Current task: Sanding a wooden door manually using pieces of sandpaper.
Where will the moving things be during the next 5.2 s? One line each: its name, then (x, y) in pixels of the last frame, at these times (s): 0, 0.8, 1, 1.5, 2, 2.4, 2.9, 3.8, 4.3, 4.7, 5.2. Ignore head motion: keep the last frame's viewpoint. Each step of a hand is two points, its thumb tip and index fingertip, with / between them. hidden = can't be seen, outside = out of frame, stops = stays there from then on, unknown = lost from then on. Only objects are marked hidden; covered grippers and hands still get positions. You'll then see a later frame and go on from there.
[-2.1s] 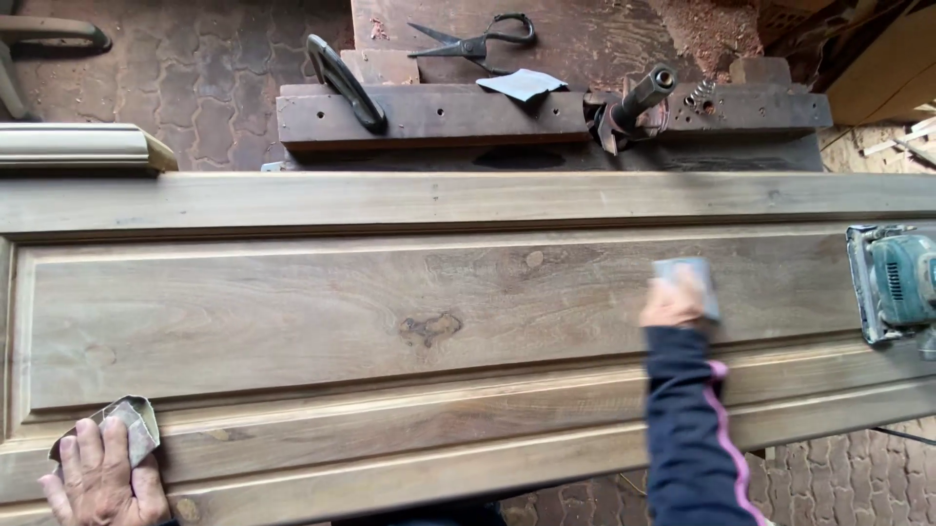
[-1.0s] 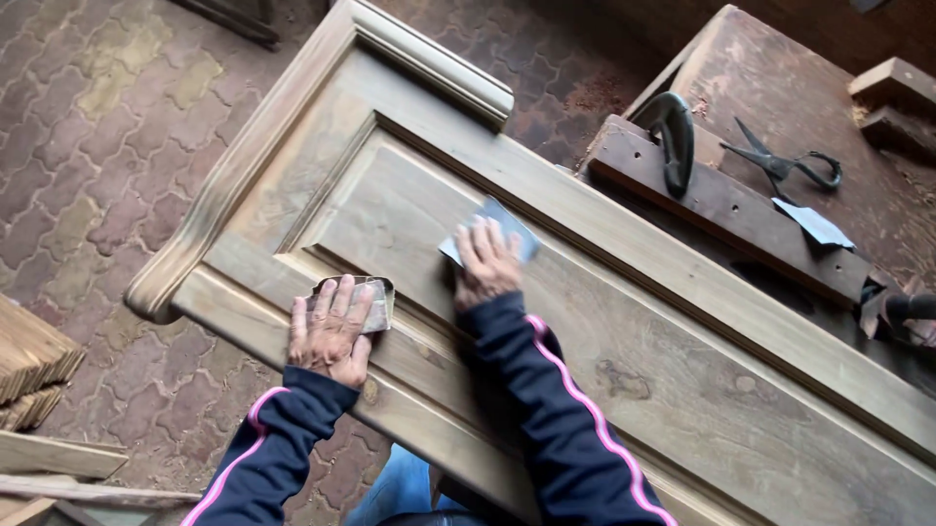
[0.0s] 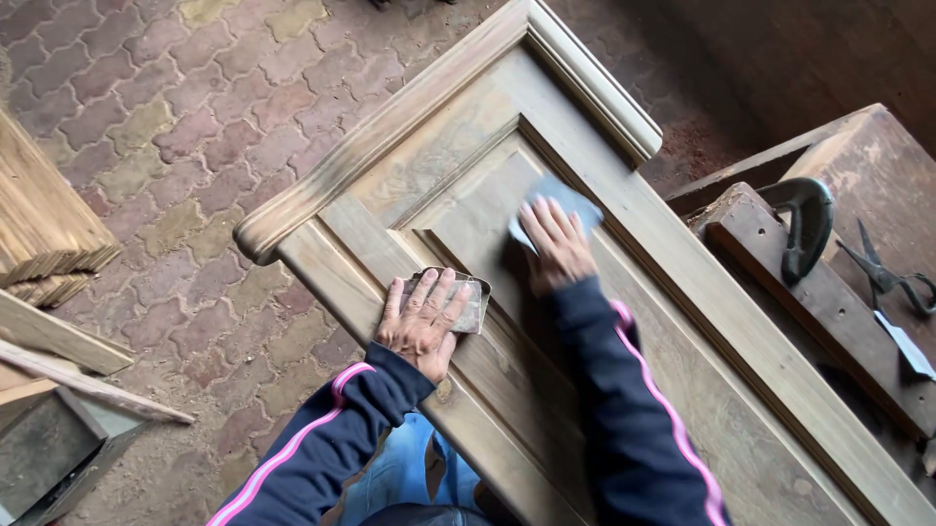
light blue-grey sandpaper piece: (557, 213) (554, 237) (594, 331) (586, 316) (553, 269) (543, 240) (557, 285) (549, 186) (570, 215) (652, 299) (538, 157)
worn brown folded sandpaper: (450, 301) (444, 298) (442, 293) (444, 293) (438, 290) (437, 288) (435, 286) (439, 284) (439, 281) (439, 286) (441, 277)
left hand: (451, 336)/(465, 288) (447, 329)/(458, 282) (446, 325)/(455, 278) (445, 327)/(457, 279) (449, 323)/(452, 277) (448, 319)/(451, 274) (446, 318)/(450, 271) (448, 318)/(456, 272) (448, 314)/(454, 268) (447, 318)/(455, 274) (449, 313)/(459, 265)
right hand: (527, 250)/(524, 208) (544, 281)/(525, 240) (573, 364)/(565, 325) (569, 355)/(558, 314) (546, 317)/(522, 270) (524, 277)/(512, 234) (544, 327)/(527, 281) (528, 228)/(515, 185) (547, 252)/(536, 207) (628, 328)/(621, 292) (495, 186)/(506, 147)

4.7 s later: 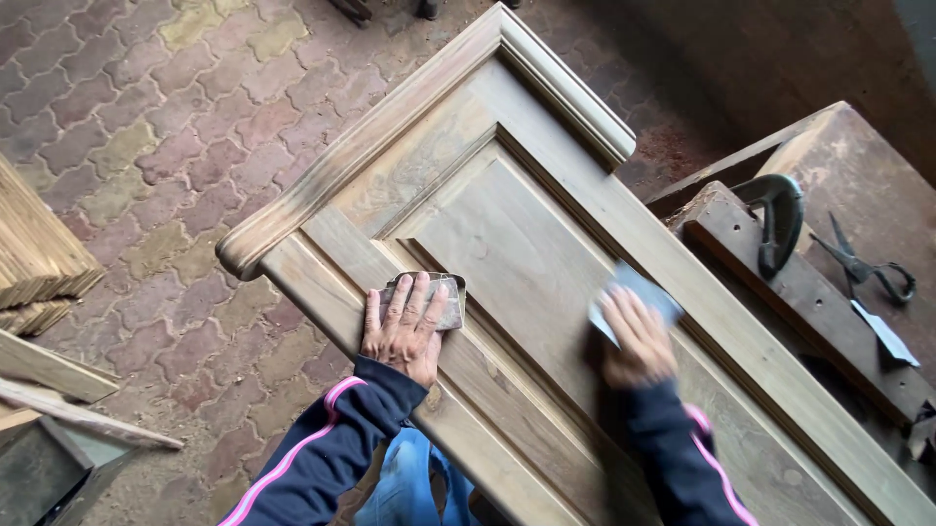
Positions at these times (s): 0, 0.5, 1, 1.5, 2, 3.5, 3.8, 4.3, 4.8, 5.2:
light blue-grey sandpaper piece: (635, 304) (518, 173) (782, 509) (675, 425) (605, 428) (594, 373) (676, 439) (453, 223) (757, 486) (582, 265)
worn brown folded sandpaper: (427, 301) (429, 292) (425, 295) (419, 296) (419, 292) (500, 406) (498, 400) (484, 403) (492, 391) (490, 392)
left hand: (436, 333)/(441, 289) (438, 328)/(446, 279) (430, 331)/(440, 288) (425, 329)/(433, 289) (424, 324)/(432, 284) (518, 429)/(516, 392) (515, 425)/(500, 382) (512, 424)/(498, 385) (503, 417)/(494, 376) (505, 417)/(494, 376)
right hand: (614, 334)/(605, 298) (478, 203)/(487, 164) (748, 477)/(766, 472) (635, 413)/(643, 400) (571, 451)/(584, 408) (583, 409)/(565, 383) (673, 478)/(650, 447) (441, 260)/(425, 236) (733, 502)/(730, 490) (563, 298)/(548, 268)

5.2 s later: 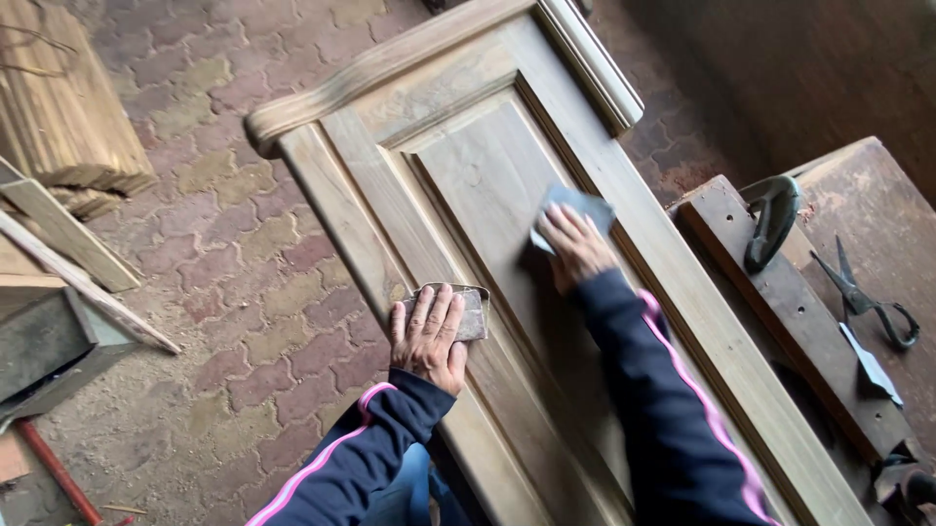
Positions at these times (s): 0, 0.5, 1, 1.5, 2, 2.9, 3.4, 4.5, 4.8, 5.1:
light blue-grey sandpaper piece: (572, 219) (732, 502) (686, 392) outside outside outside outside (679, 517) outside (671, 464)
worn brown folded sandpaper: (449, 313) (449, 325) (453, 308) (595, 348) (605, 352) (598, 346) (558, 432) (559, 472) (564, 478) (567, 474)
left hand: (458, 342)/(456, 296) (460, 354)/(456, 308) (462, 346)/(467, 300) (602, 391)/(619, 346) (615, 416)/(624, 346) (614, 403)/(622, 340) (554, 460)/(584, 427) (558, 496)/(582, 468) stops
right hand: (547, 251)/(537, 216) (693, 510)/(699, 481) (640, 413)/(656, 376) outside outside outside outside outside/(656, 518) outside (656, 508)/(647, 475)

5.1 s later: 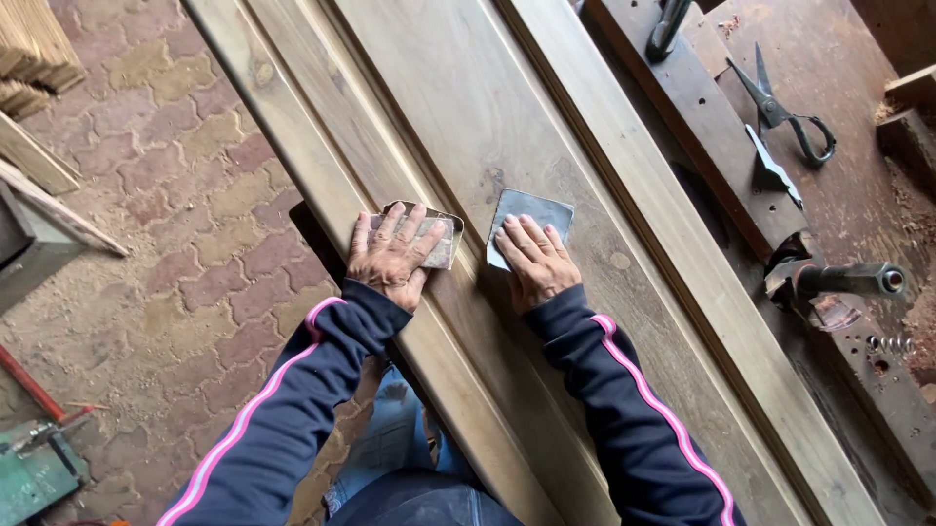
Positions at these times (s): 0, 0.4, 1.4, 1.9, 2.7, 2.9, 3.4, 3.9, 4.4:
light blue-grey sandpaper piece: (529, 229) (625, 342) (597, 267) (574, 210) (586, 234) (644, 385) (600, 301) (555, 220) outside
worn brown folded sandpaper: (421, 235) (422, 235) (418, 236) (415, 230) (415, 230) (416, 233) (415, 233) (418, 228) (527, 191)
left hand: (422, 266)/(439, 224) (422, 267)/(440, 224) (420, 267)/(437, 225) (417, 263)/(433, 220) (418, 265)/(435, 225) (421, 266)/(435, 224) (418, 265)/(434, 223) (419, 261)/(436, 219) (526, 206)/(543, 171)
right hand: (516, 277)/(504, 240) (612, 380)/(599, 341) (585, 311)/(571, 267) (545, 249)/(541, 211) (562, 281)/(560, 242) (622, 414)/(618, 374) (586, 341)/(574, 298) (524, 260)/(525, 220) outside

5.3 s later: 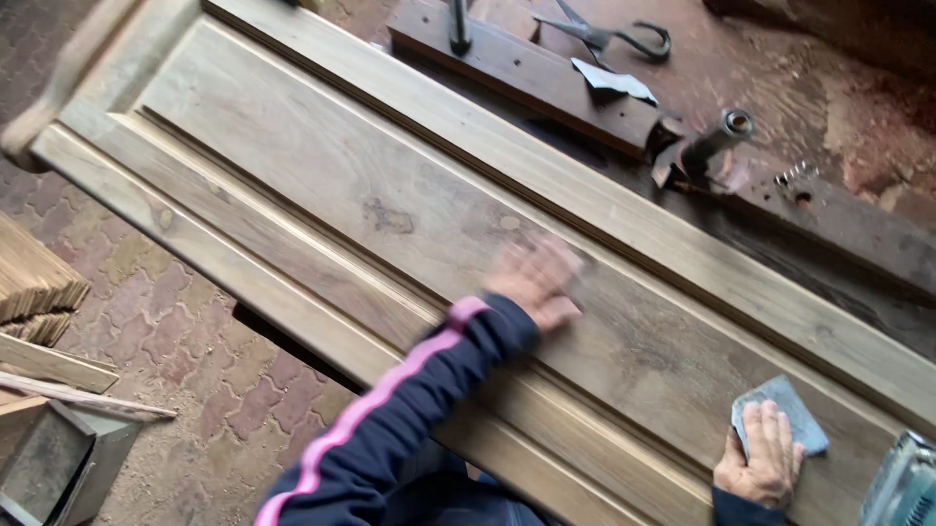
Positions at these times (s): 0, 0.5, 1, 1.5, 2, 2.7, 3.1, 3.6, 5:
light blue-grey sandpaper piece: (778, 418) (773, 423) (572, 319) (578, 333) (634, 369) (729, 378) (564, 259) (619, 322) (708, 422)
worn brown folded sandpaper: (544, 272) (656, 385) (404, 249) (402, 244) (404, 248) (408, 238) (413, 242) stops
left hand: (570, 311)/(574, 255) (651, 428)/(680, 383) (430, 277)/(419, 229) (430, 276)/(420, 227) (430, 282)/(421, 232) (431, 274)/(421, 225) stops
right hand: (729, 430)/(746, 412) (726, 436)/(744, 412) (550, 348)/(542, 316) (568, 371)/(551, 334) (617, 394)/(604, 359) (692, 369)/(705, 354) (541, 275)/(543, 246) (576, 340)/(601, 304) (655, 406)/(682, 384)

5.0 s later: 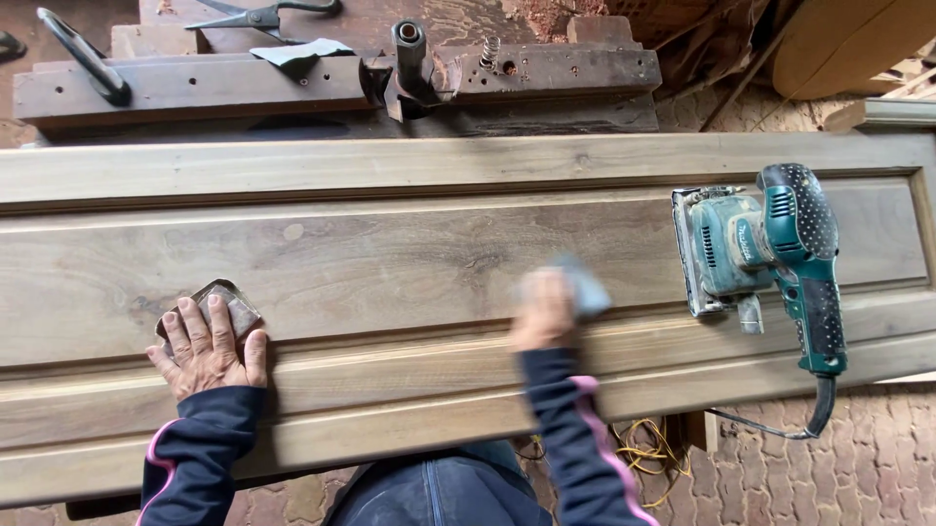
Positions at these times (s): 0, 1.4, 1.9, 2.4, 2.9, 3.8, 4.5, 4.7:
light blue-grey sandpaper piece: (566, 291) (678, 284) (533, 265) (355, 236) (656, 225) (386, 309) (460, 304) (594, 320)
worn brown folded sandpaper: (214, 316) (446, 249) (279, 283) (264, 272) (268, 280) (271, 276) (257, 272) (257, 271)
left hand: (263, 334)/(215, 295) (473, 270)/(463, 227) (290, 332)/(301, 274) (264, 310)/(284, 265) (276, 309)/(286, 267) (269, 314)/(289, 266) (264, 311)/(280, 264) (260, 310)/(276, 263)
right hand: (526, 305)/(532, 275) (639, 291)/(649, 271) (499, 299)/(504, 264) (336, 264)/(356, 220) (624, 209)/(642, 200) (371, 339)/(365, 302) (436, 318)/(434, 291) (555, 308)/(566, 300)

